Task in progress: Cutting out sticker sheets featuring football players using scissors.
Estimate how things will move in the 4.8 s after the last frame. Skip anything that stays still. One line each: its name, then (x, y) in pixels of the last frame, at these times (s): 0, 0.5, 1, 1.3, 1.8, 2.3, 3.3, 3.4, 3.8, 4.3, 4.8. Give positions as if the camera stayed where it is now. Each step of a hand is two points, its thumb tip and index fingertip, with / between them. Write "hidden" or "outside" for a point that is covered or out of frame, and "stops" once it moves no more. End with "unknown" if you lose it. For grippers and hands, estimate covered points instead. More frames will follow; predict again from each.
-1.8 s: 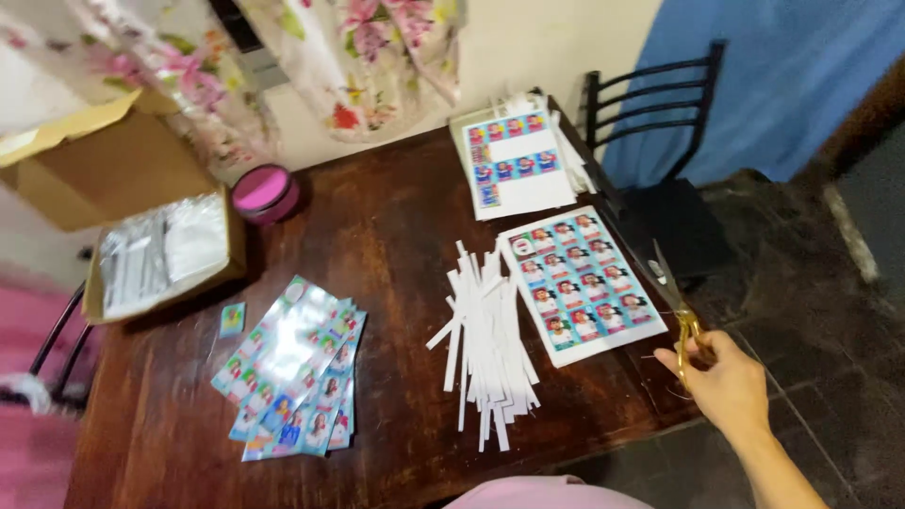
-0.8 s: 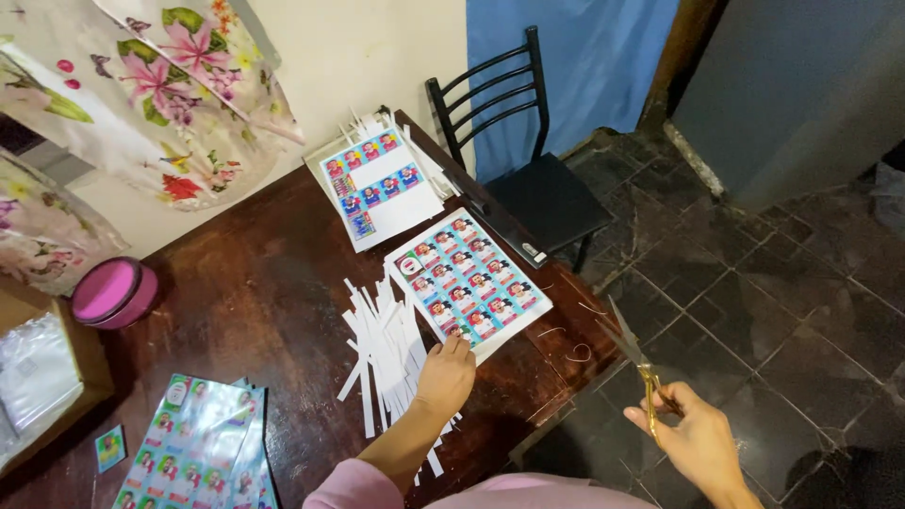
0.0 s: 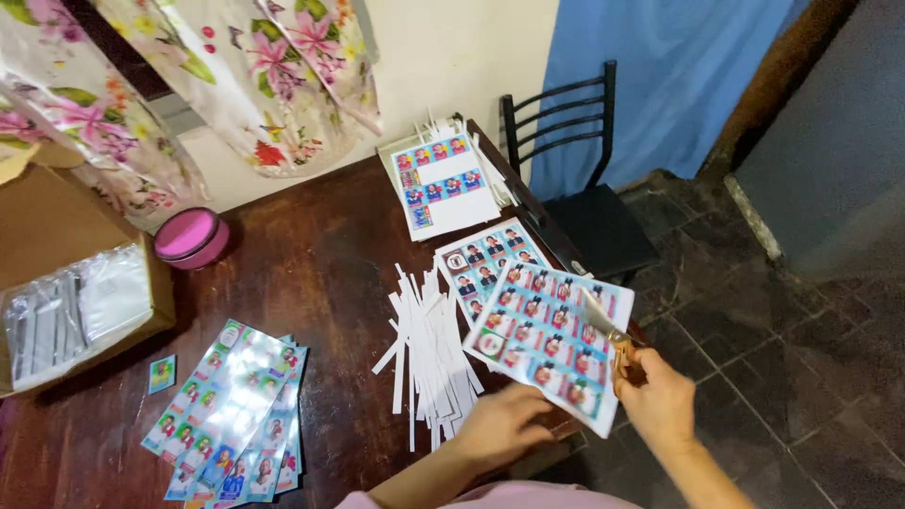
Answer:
gold-handled scissors: (612, 334) (640, 254) (506, 227) (485, 399) (447, 417) (445, 421) (468, 410) (468, 410) (470, 404) (468, 400) (462, 413)
sticker sheet of Iraq players in white shirts: (549, 341) (491, 302) (329, 355) (169, 381) (187, 387) (207, 385) (224, 366) (224, 365) (225, 366) (228, 362) (256, 369)
left hand: (545, 438)/(546, 407) (432, 385)/(390, 339) (276, 465)/(256, 442) (156, 507)/(120, 486) outside/(126, 496) outside/(129, 490) (176, 495)/(150, 467) (175, 496)/(151, 467) (178, 495)/(149, 466) (182, 491)/(153, 461) (193, 493)/(169, 459)
right hand: (616, 365)/(632, 363) (599, 300)/(617, 291) (472, 297)/(487, 290) (487, 441)/(495, 425) (465, 488)/(474, 475) (484, 489)/(475, 479) (498, 481)/(501, 477) (496, 481)/(502, 477) (488, 479)/(500, 476) (483, 472)/(496, 468) (499, 484)/(498, 480)

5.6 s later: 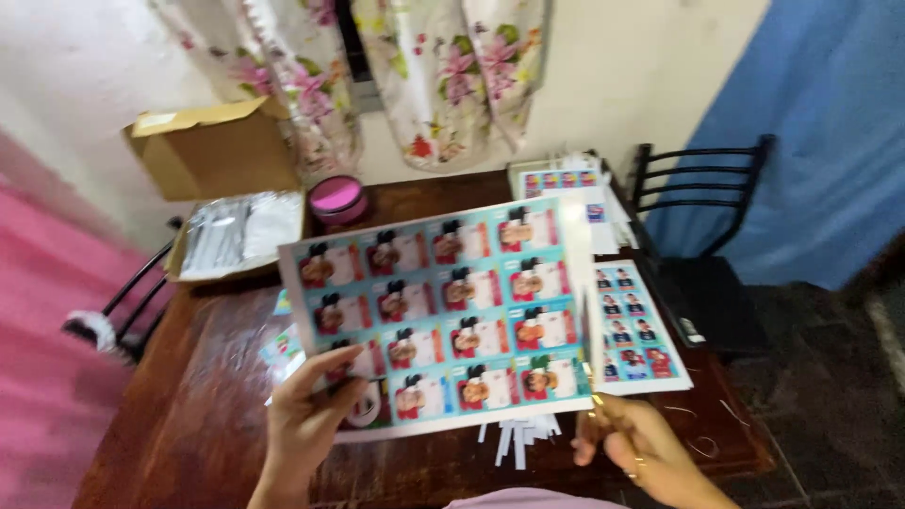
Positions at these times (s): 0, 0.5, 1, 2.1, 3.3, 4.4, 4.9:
gold-handled scissors: (591, 382) (594, 384) (589, 386) (595, 361) (589, 365) (627, 311) (558, 288)
sticker sheet of Iraq players in white shirts: (444, 318) (436, 323) (430, 323) (440, 349) (434, 348) (392, 345) (479, 365)
left hand: (362, 388)/(356, 354) (358, 397)/(350, 366) (357, 400)/(347, 369) (359, 413)/(353, 382) (360, 413)/(354, 384) (328, 385)/(330, 360) (385, 356)/(394, 340)
right hand: (617, 437)/(581, 432) (589, 438)/(567, 413) (580, 443)/(587, 446) (598, 425)/(568, 403) (568, 415)/(584, 412) (599, 356)/(614, 353) (560, 347)/(570, 338)

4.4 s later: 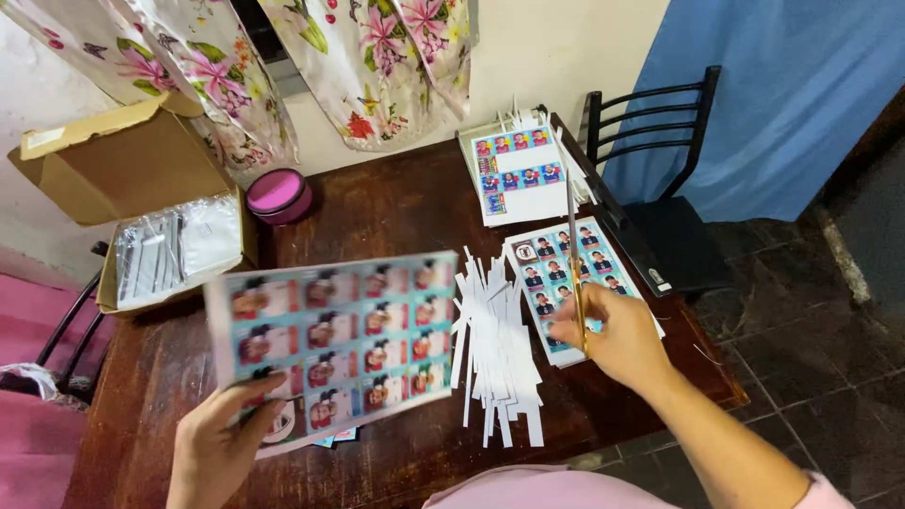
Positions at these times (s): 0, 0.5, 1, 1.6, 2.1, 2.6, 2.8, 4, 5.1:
gold-handled scissors: (577, 276) (505, 263) (566, 232) (545, 367) (536, 368) stops
sticker sheet of Iraq players in white shirts: (342, 346) (432, 356) (430, 264) (330, 210) (337, 214) (342, 216) (341, 217) (340, 219) (331, 232)
left hand: (276, 401)/(274, 374) (329, 364)/(336, 346) (335, 371)/(307, 335) (329, 334)/(310, 307) (333, 343)/(313, 313) (338, 346)/(318, 318) (338, 348)/(319, 318) (338, 351)/(320, 322) (331, 357)/(311, 329)
right hand: (554, 325)/(569, 319) (514, 323)/(522, 311) (534, 282)/(543, 275) (550, 420)/(545, 409) (558, 436)/(549, 426) (559, 442)/(550, 431) (563, 443)/(552, 430) (564, 441)/(552, 430) (540, 427)/(549, 426)

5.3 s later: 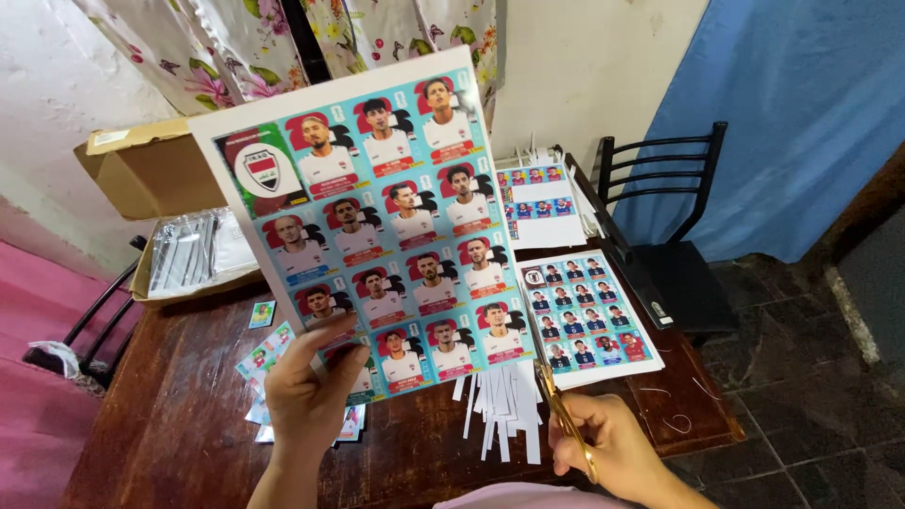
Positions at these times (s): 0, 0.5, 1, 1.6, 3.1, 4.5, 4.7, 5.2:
gold-handled scissors: (549, 380) (546, 377) (554, 379) (555, 380) (559, 363) (548, 370) (542, 351) (544, 338)
sticker sheet of Iraq players in white shirts: (382, 247) (389, 272) (396, 275) (396, 276) (424, 312) (422, 334) (429, 345) (434, 344)
left hand: (362, 352)/(348, 323) (366, 375)/(353, 343) (376, 392)/(365, 362) (377, 391)/(364, 359) (390, 416)/(382, 381) (375, 396)/(357, 357) (377, 403)/(365, 363) (384, 401)/(373, 362)
right hand: (555, 446)/(558, 441) (574, 441)/(560, 439) (561, 441)/(555, 438) (548, 435)/(559, 436) (555, 419)/(539, 402) (542, 413)/(543, 412) (543, 397)/(540, 400) (539, 379)/(534, 378)

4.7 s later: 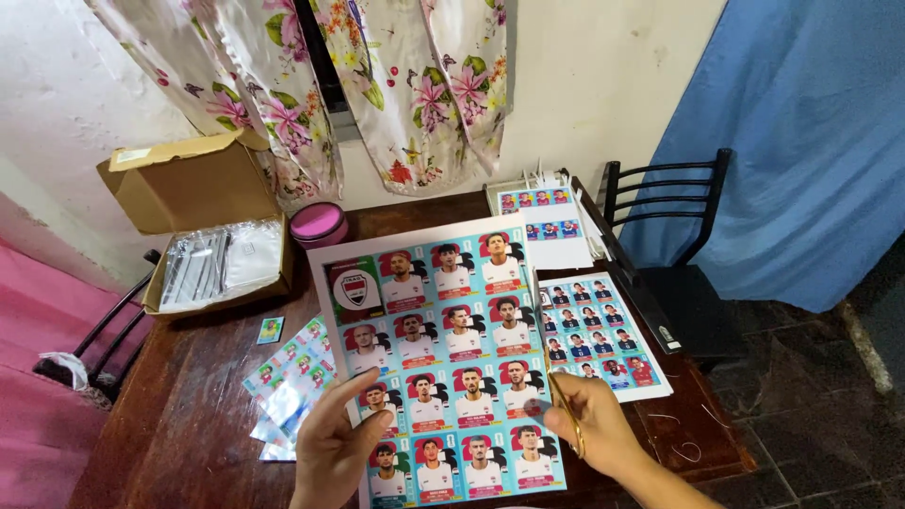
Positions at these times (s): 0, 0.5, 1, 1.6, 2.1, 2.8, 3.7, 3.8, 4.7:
gold-handled scissors: (549, 370) (551, 357) (556, 358) (544, 353) (542, 343) (546, 332) (558, 433) stops
sticker sheet of Iraq players in white shirts: (437, 361) (442, 360) (445, 356) (438, 360) (444, 367) (457, 366) (420, 337) (420, 336) (416, 330)
left hand: (385, 417)/(374, 376) (392, 415)/(382, 376) (399, 414)/(388, 374) (394, 417)/(382, 377) (399, 418)/(390, 380) (418, 408)/(410, 374) (388, 395)/(371, 356) (389, 394)/(371, 356) (394, 404)/(364, 356)
right hand: (549, 416)/(546, 419) (546, 398)/(541, 398) (538, 400)/(545, 400) (529, 391)/(544, 398) (523, 376)/(541, 386) (538, 369)/(545, 382) (571, 489)/(577, 488) (569, 490)/(577, 488) (580, 489)/(577, 493)

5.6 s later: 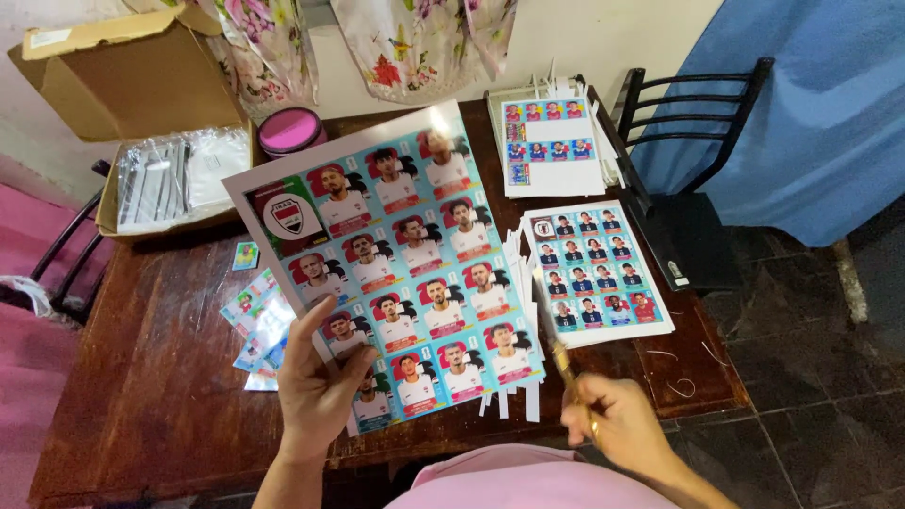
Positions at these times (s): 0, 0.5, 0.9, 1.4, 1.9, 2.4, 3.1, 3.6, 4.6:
gold-handled scissors: (561, 356) (520, 218) (584, 158) (562, 280) (564, 333) (566, 340) (565, 343) (561, 341) (560, 331)
sticker sheet of Iraq players in white shirts: (396, 269) (453, 337) (436, 253) (387, 229) (387, 216) (388, 218) (387, 222) (382, 220) (394, 247)
left hand: (368, 352)/(332, 301) (380, 349)/(400, 333) (297, 320)/(297, 309) (341, 312)/(333, 285) (338, 303)/(329, 275) (337, 308)/(328, 279) (335, 311)/(326, 285) (331, 314)/(323, 287) (336, 324)/(332, 295)
right hand: (566, 412)/(574, 417) (526, 269)/(541, 236) (547, 228)/(565, 224) (557, 322)/(558, 317) (575, 395)/(562, 390) (583, 404)/(564, 397) (584, 407)/(564, 399) (563, 404)/(564, 402) (598, 384)/(570, 394)

